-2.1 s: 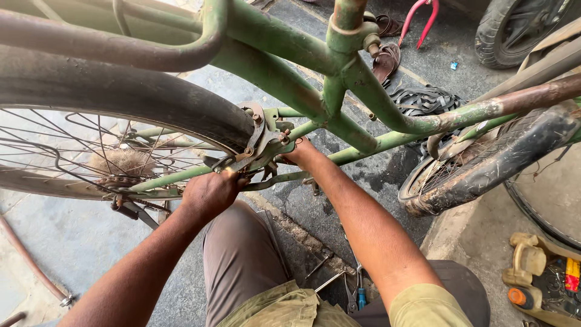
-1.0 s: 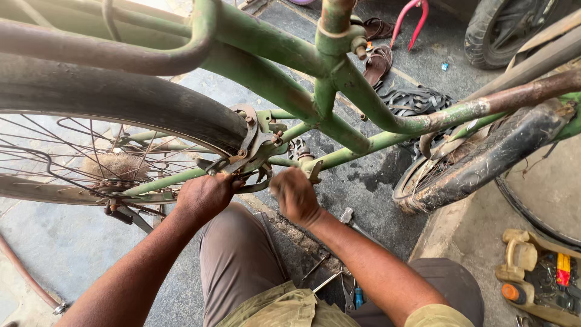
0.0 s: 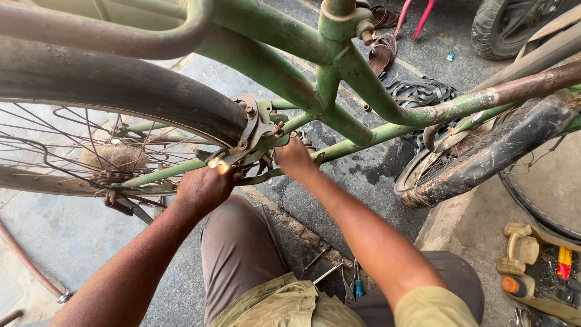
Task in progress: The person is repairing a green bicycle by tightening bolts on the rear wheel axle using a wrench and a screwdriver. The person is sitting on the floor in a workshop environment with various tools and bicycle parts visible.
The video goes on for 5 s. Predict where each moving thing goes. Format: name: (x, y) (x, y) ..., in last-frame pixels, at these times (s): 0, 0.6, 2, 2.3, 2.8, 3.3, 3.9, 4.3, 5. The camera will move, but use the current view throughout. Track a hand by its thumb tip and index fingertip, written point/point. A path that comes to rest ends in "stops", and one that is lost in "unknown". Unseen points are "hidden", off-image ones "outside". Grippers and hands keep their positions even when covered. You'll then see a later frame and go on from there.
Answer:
right hand: (280, 149)/(278, 148) (281, 139)/(277, 135) (276, 143)/(275, 137) (268, 131)/(266, 127) (270, 138)/(271, 139) (272, 188)/(275, 181) (265, 141)/(262, 134) (270, 141)/(270, 143) (287, 148)/(284, 145)

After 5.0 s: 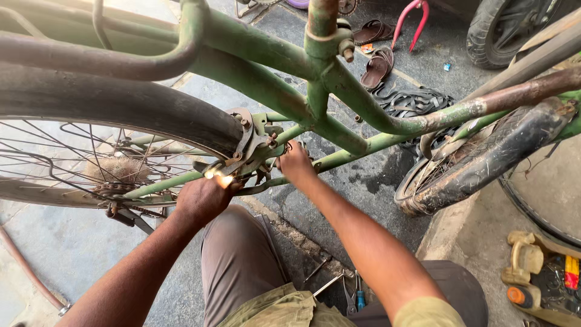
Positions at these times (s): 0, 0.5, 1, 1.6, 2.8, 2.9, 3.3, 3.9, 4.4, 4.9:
right hand: (285, 157)/(282, 154) (264, 142)/(266, 143) (274, 189)/(271, 188) (271, 144)/(273, 146) (273, 185)/(282, 181) (276, 181)/(280, 173) (269, 173)/(268, 164) (272, 169)/(273, 167) (272, 172)/(272, 169) (269, 173)/(274, 166)

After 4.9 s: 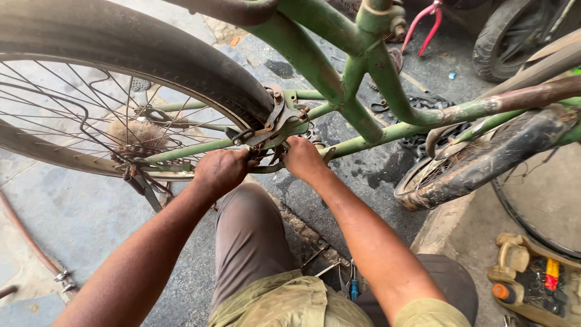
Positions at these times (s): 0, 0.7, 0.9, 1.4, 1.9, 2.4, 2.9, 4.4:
purple-handled screwdriver: (254, 161) (282, 203) (302, 222) stops
small metal nut and bolt: hidden hidden hidden hidden hidden (303, 173) (345, 233) (355, 225)
left hand: (256, 162)/(240, 161) (273, 198)/(270, 198) (263, 197)/(261, 195) (254, 176)/(252, 174) (246, 161)/(243, 158) (262, 184)/(262, 185) (339, 232)/(338, 227) (353, 227)/(350, 227)
right hand: (283, 154)/(288, 147) (284, 152)/(288, 148) (281, 154)/(286, 148) (277, 153)/(283, 141) (277, 145)/(285, 144) (296, 167)/(296, 158) (347, 236)/(350, 230) (357, 224)/(356, 214)

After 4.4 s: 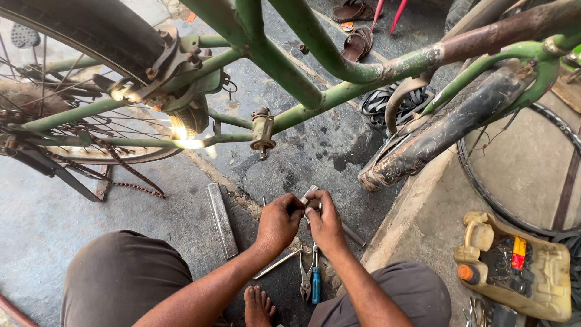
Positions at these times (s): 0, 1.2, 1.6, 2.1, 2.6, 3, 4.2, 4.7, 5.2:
small metal nut and bolt: (305, 208) (474, 298) outside outside outside hidden hidden hidden hidden
left hand: (302, 210)/(299, 210) (322, 220)/(320, 214) (315, 218)/(313, 212) (304, 222)/(304, 216) (299, 226)/(299, 218) (302, 237)/(303, 228) (174, 90)/(143, 43) (174, 78)/(146, 48) (158, 75)/(139, 32)
right hand: (309, 208)/(309, 197) (459, 291)/(460, 286) outside outside outside outside unknown

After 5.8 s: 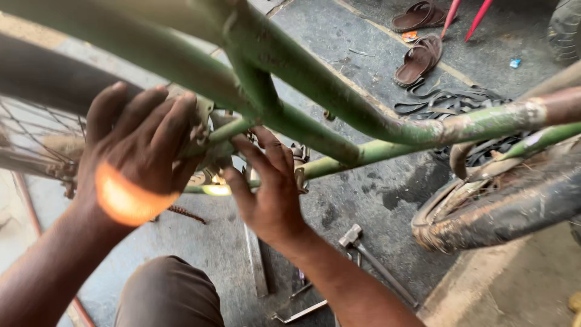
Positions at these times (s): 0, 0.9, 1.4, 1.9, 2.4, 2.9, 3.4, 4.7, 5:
small open-ended spanner: outside outside outside outside outside outside outside (230, 196) (230, 182)
left hand: (207, 146)/(185, 96) (221, 155)/(211, 115) (281, 258)/(280, 221) (359, 315)/(374, 276) (375, 322)/(394, 282) (375, 322)/(396, 279) (372, 293)/(399, 248) (168, 191)/(167, 170) (173, 199)/(167, 174)
right hand: (227, 167)/(234, 135) (234, 162)/(238, 146) (426, 308)/(432, 293) outside outside outside outside (260, 170)/(249, 165) (245, 180)/(246, 174)

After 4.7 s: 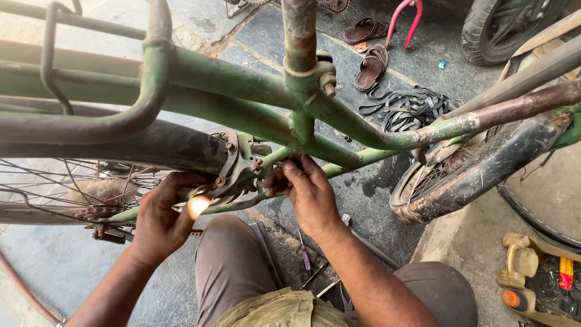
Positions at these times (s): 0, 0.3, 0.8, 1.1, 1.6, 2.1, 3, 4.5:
small open-ended spanner: (280, 186) (275, 176) (265, 188) (246, 198) (255, 202) (291, 189) (250, 191) (282, 169)
left hand: (206, 197)/(199, 179) (212, 204)/(200, 183) (219, 208)/(200, 183) (217, 212)/(197, 183) (209, 213)/(184, 187) (250, 195)/(227, 143) (246, 170)/(229, 137) (226, 164)/(240, 134)
right hand: (287, 165)/(276, 163) (275, 175)/(272, 171) (269, 178)/(277, 175) (241, 200)/(243, 204) (246, 211)/(242, 206) (296, 206)/(296, 204) (237, 207)/(236, 203) (287, 162)/(284, 167)

